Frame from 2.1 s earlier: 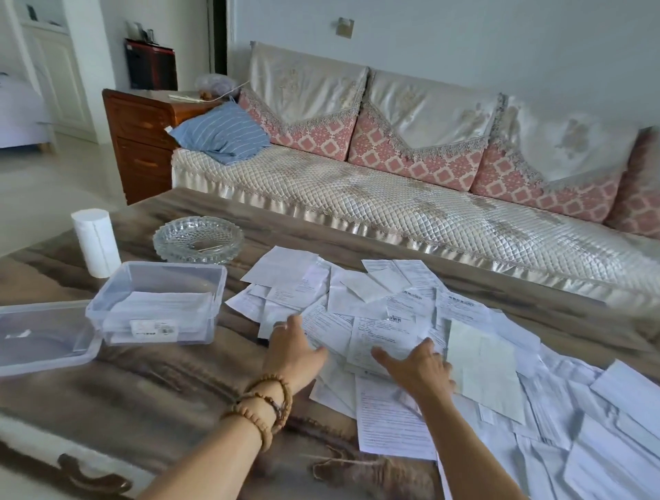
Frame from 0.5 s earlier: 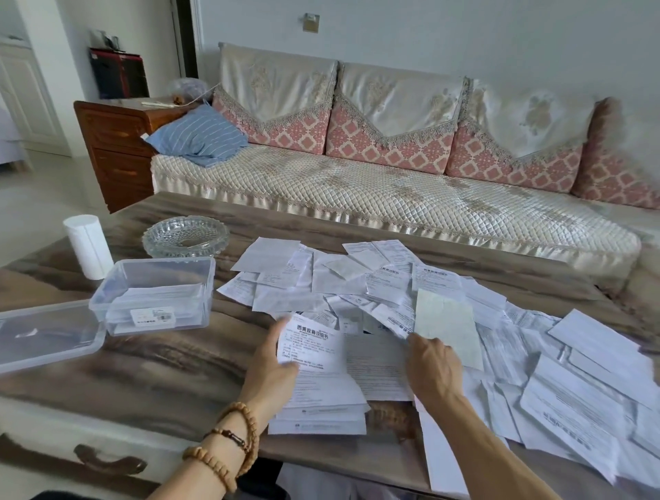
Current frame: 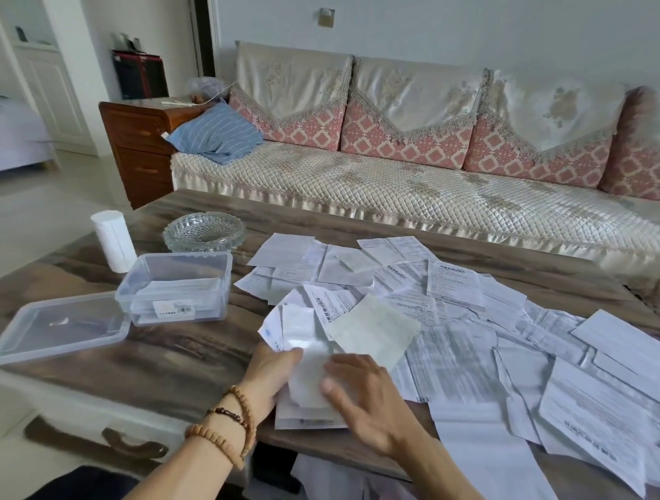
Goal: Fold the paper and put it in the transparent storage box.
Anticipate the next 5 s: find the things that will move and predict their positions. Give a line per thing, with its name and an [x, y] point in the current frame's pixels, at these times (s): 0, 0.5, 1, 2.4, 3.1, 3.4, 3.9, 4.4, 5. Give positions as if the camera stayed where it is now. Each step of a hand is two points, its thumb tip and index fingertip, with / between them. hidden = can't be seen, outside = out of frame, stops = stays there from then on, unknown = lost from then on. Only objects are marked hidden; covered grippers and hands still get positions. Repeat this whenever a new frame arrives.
bundle of white printed papers: [307, 361] [269, 347] [248, 377] [235, 394] [237, 337] [240, 334] [232, 327] [225, 314] [244, 360]
left hand: [301, 354]/[302, 341] [255, 339]/[251, 322] [235, 360]/[242, 347] [238, 369]/[231, 347] [207, 337]/[204, 332] [208, 339]/[207, 333] [197, 331]/[198, 326] [187, 322]/[186, 317] [192, 411]/[222, 390]
right hand: [318, 384]/[320, 367] [313, 298]/[311, 334] [367, 284]/[364, 292] [269, 363]/[276, 359] [263, 343]/[265, 336] [278, 332]/[272, 330] [283, 319]/[269, 318] [269, 309]/[267, 310] [279, 398]/[274, 347]

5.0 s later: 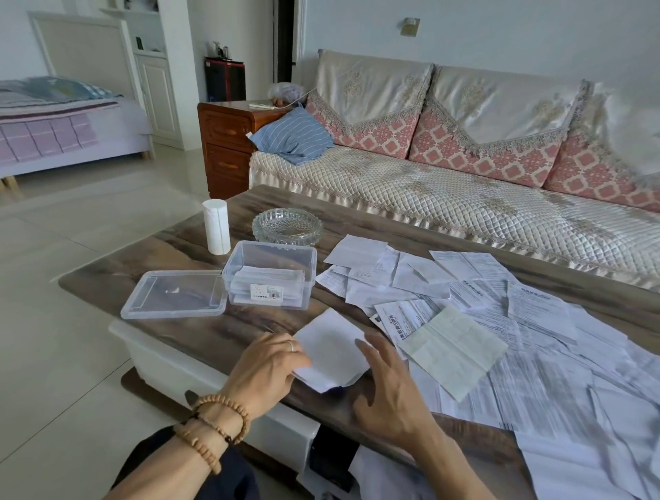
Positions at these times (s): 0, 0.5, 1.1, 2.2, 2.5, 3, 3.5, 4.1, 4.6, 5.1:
bundle of white printed papers: [330, 350] [328, 362] [330, 351] [336, 350] [338, 353] [330, 346] [327, 346] [332, 349] [332, 337] [335, 314]
left hand: [279, 388]/[308, 374] [292, 386]/[307, 366] [314, 335]/[295, 346] [316, 318]/[297, 314] [303, 345]/[328, 332] [312, 340]/[322, 319] [302, 349]/[312, 327] [301, 345]/[307, 338] [305, 344]/[306, 338] [295, 324]/[298, 306]
right hand: [362, 393]/[357, 343] [345, 398]/[319, 371] [365, 341]/[372, 349] [367, 340]/[373, 343] [369, 340]/[373, 343] [321, 344]/[329, 323] [331, 354]/[339, 328] [367, 361]/[360, 348] [361, 346]/[379, 340] [351, 331]/[353, 321]

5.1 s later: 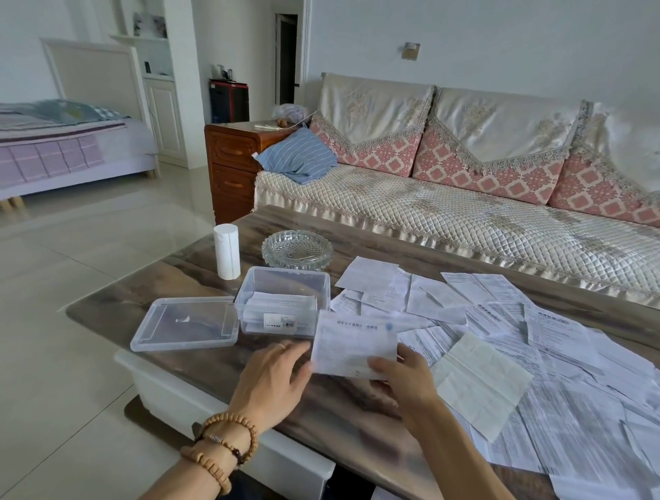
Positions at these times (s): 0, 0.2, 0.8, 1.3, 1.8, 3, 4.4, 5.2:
bundle of white printed papers: [354, 346] [331, 303] [280, 297] [287, 306] stops
paper stack with pale green sheet: [482, 385] [482, 385] [482, 385] [482, 385] [482, 385] [402, 388] [436, 404] [477, 430]
left hand: [313, 358]/[314, 337] [279, 326]/[279, 318] [281, 317]/[273, 310] [291, 312]/[283, 302] [413, 347]/[403, 324] [379, 366]/[381, 382] [426, 345]/[427, 376] [448, 404]/[448, 370]
right hand: [371, 364]/[371, 353] [349, 319]/[349, 308] [295, 304]/[307, 282] [328, 288]/[330, 281] [440, 385]/[486, 357] [465, 415]/[479, 373] [482, 379]/[474, 381] [580, 449]/[588, 452]

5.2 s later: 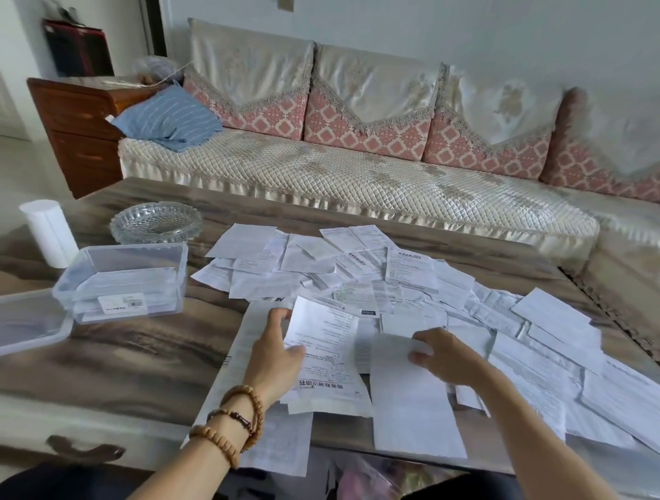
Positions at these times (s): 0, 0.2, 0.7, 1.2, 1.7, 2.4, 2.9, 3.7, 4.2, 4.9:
paper stack with pale green sheet: [326, 361] [322, 356] [323, 373] [331, 375] [315, 369] [304, 371] [313, 360] [176, 309] [170, 321] [128, 372]
left hand: [298, 345]/[296, 315] [289, 348]/[305, 322] [308, 328]/[302, 319] [311, 348]/[285, 302] [288, 351]/[305, 346] [279, 346]/[299, 344] [313, 304]/[300, 344] [148, 312]/[135, 291] [145, 334]/[143, 322] [102, 366]/[52, 320]
right hand: [408, 354]/[414, 355] [406, 337]/[407, 342] [343, 334]/[350, 337] [381, 358]/[431, 338] [395, 348]/[399, 344] [376, 353]/[371, 350] [328, 347]/[326, 346] [216, 308]/[214, 298] [192, 328]/[194, 319] [169, 348]/[199, 323]

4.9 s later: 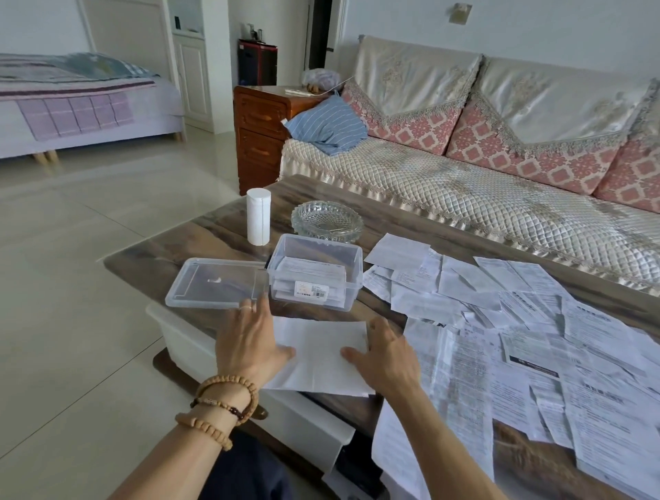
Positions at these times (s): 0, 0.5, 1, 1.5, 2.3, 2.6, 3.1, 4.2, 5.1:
large white printed form: [443, 402] [451, 421] [483, 444] [459, 434] [443, 429] [443, 430] [444, 430] [451, 427] [470, 385]
left hand: [296, 343]/[267, 292] [397, 434]/[435, 423] [450, 421]/[436, 409] [409, 411]/[407, 421] [394, 385]/[384, 406] [394, 384]/[385, 411] [432, 420]/[453, 411] [450, 460]/[481, 427] [429, 396]/[448, 362]
right hand: [346, 344]/[370, 328] [501, 444]/[471, 416] [502, 454]/[540, 482] [490, 415]/[493, 429] [477, 397]/[485, 412] [477, 396]/[485, 409] [476, 393]/[486, 404] [495, 438]/[499, 398] [459, 431]/[460, 390]

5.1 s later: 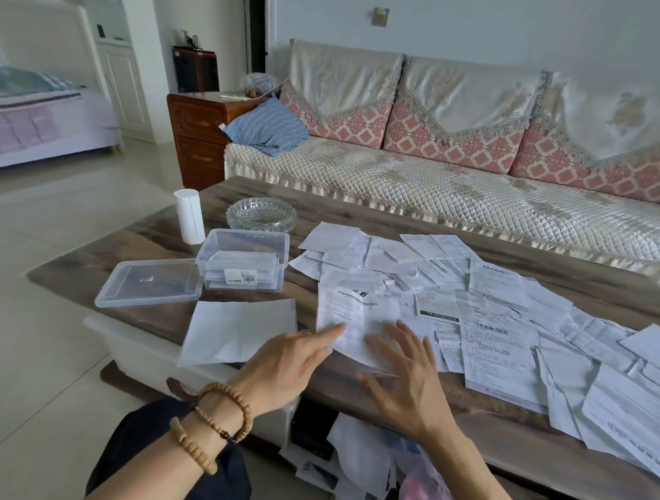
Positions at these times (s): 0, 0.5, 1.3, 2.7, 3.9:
paper stack with pale green sheet: [240, 330] [238, 331] [265, 307] [307, 301] [290, 339]
large white printed form: [357, 326] [237, 326] [264, 303] [304, 299] [288, 342]
left hand: [329, 343]/[346, 313] [180, 337]/[204, 324] [230, 321]/[239, 302] [282, 297]/[283, 292] [276, 388]/[278, 323]
right hand: [360, 369]/[364, 338] [251, 355]/[249, 340] [288, 308]/[303, 294] [325, 313]/[325, 306] [331, 359]/[309, 348]

